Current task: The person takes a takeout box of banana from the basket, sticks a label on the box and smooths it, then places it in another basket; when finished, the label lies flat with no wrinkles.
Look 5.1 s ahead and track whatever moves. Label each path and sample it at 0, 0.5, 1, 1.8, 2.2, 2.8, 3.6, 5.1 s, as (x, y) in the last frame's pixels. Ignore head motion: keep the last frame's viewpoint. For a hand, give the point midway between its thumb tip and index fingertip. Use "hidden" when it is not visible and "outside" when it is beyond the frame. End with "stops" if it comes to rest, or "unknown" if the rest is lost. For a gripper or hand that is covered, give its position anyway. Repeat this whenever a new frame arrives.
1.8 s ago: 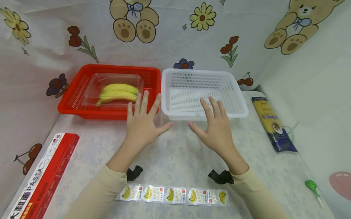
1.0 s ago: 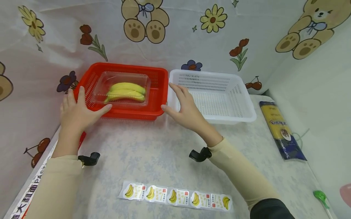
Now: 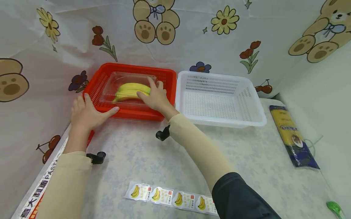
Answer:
clear plastic box of bananas: (131, 89) (131, 89) (132, 88) (139, 79) (150, 82) (164, 87) (175, 103) (184, 144)
right hand: (144, 84) (148, 84) (147, 80) (164, 70) (177, 75) (193, 82) (204, 101) (213, 149)

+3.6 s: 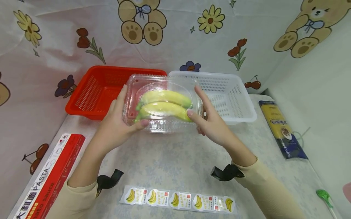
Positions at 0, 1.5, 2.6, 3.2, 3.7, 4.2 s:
clear plastic box of bananas: (164, 103) (176, 144) (196, 146) (203, 146) stops
left hand: (139, 102) (154, 147) (178, 147) (186, 146) (186, 145) (204, 166)
right hand: (194, 99) (205, 147) (223, 150) (230, 148) (231, 146) (240, 155)

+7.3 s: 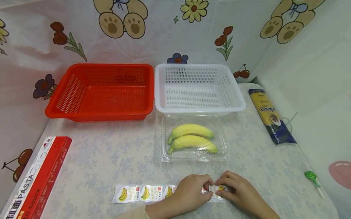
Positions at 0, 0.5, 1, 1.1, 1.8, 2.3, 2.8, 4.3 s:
banana label sticker: (217, 192) (217, 189) (214, 170) (211, 165) (194, 131) stops
left hand: (216, 192) (214, 188) (210, 169) (208, 163) (190, 131) (191, 131) (190, 130) (187, 133)
right hand: (218, 191) (223, 186) (223, 171) (221, 166) (202, 132) (202, 134) (202, 133) (206, 136)

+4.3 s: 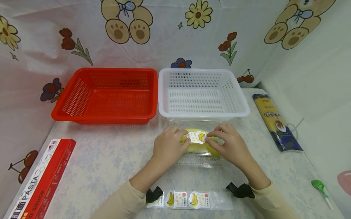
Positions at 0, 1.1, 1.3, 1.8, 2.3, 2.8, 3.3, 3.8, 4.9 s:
clear plastic box of bananas: (197, 143) (197, 143) (197, 143) (196, 144) (194, 151) (191, 154) (191, 143) (195, 114) (200, 89)
banana label sticker: (197, 137) (197, 138) (197, 138) (196, 138) (195, 146) (191, 149) (189, 136) (192, 107) (201, 80)
left hand: (190, 138) (177, 138) (178, 139) (178, 140) (174, 148) (167, 150) (161, 139) (164, 110) (183, 79)
right hand: (210, 141) (244, 103) stops

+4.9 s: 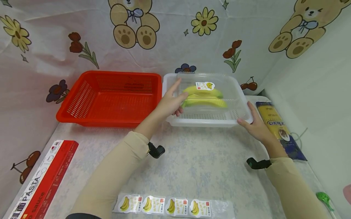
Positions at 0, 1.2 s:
clear plastic box of bananas: (204, 95) (203, 102)
banana label sticker: (205, 86) (204, 96)
left hand: (187, 84) (191, 92)

